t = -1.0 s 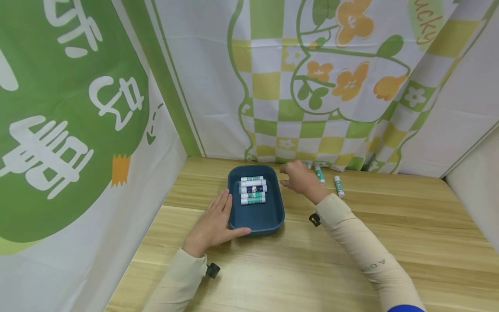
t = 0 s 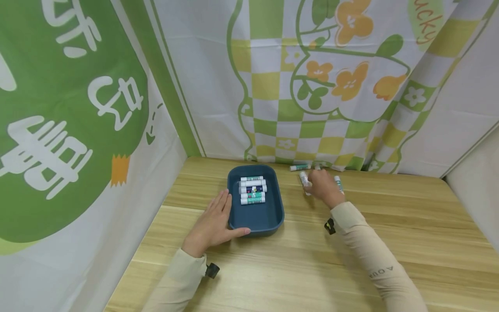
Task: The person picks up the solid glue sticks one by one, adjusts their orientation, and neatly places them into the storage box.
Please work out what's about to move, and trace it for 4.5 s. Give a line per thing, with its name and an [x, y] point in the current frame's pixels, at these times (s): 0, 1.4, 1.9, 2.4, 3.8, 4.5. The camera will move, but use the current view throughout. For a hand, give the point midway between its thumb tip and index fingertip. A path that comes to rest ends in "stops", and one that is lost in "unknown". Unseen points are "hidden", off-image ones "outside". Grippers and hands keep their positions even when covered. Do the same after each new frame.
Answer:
white glue stick: [306, 182] [306, 178] [299, 170] [286, 166] [256, 196] [253, 203]
right hand: [301, 186] [304, 185] [300, 179] [286, 175] [258, 196] [255, 204]

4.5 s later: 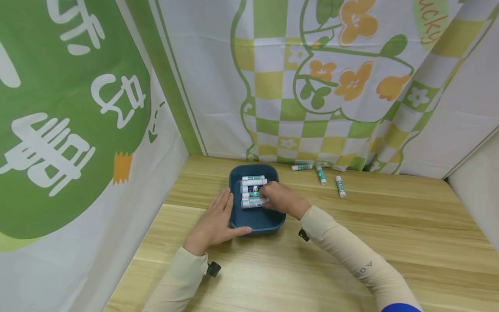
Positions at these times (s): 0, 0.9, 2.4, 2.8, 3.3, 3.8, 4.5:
right hand: [256, 203] [258, 204] [270, 188] [286, 188] [319, 189] [332, 190] [333, 192]

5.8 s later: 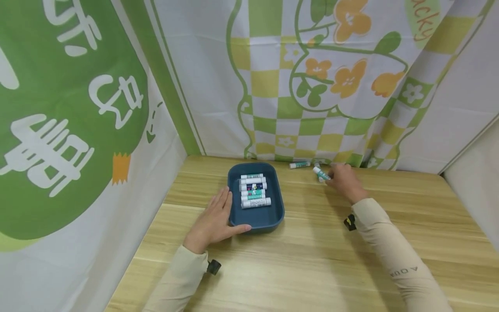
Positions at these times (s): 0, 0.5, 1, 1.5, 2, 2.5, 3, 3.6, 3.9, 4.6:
white glue stick with green label: [322, 174] [303, 174] [279, 179] [259, 196] [254, 208] stops
right hand: [318, 180] [302, 179] [280, 185] [260, 198] [253, 207] [255, 206] [257, 205] [259, 198] [274, 188] [306, 177]

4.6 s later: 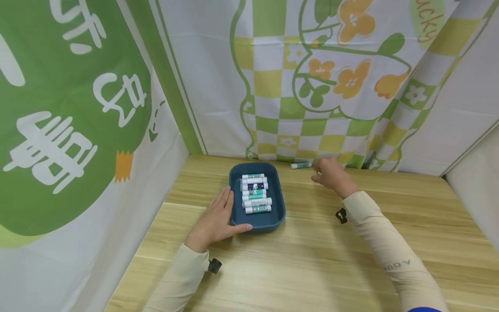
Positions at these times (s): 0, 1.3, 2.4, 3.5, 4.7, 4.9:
white glue stick with teal label: hidden [320, 171] [314, 167] [283, 178] [257, 212] [257, 214]
right hand: [307, 177] [316, 178] [312, 173] [282, 182] [258, 211] [257, 213]

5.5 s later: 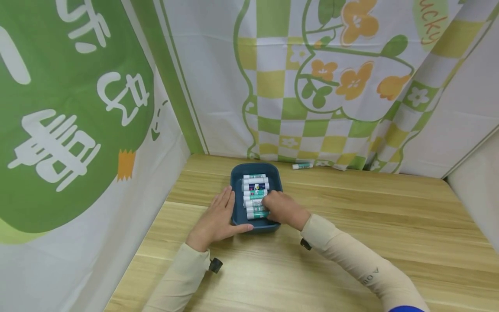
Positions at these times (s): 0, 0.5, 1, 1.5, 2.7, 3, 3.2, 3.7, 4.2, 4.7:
right hand: [260, 213] [260, 212] [260, 205] [274, 186] [300, 168] [300, 168] [300, 167] [303, 167] [302, 170] [299, 171]

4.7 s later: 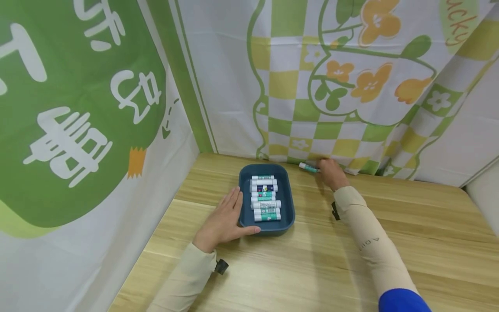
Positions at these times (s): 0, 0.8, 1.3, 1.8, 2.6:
white glue stick with green label: [309, 167] [299, 167] [285, 180] [272, 203] [266, 219]
right hand: [309, 174] [299, 171] [285, 182] [275, 202] [268, 218]

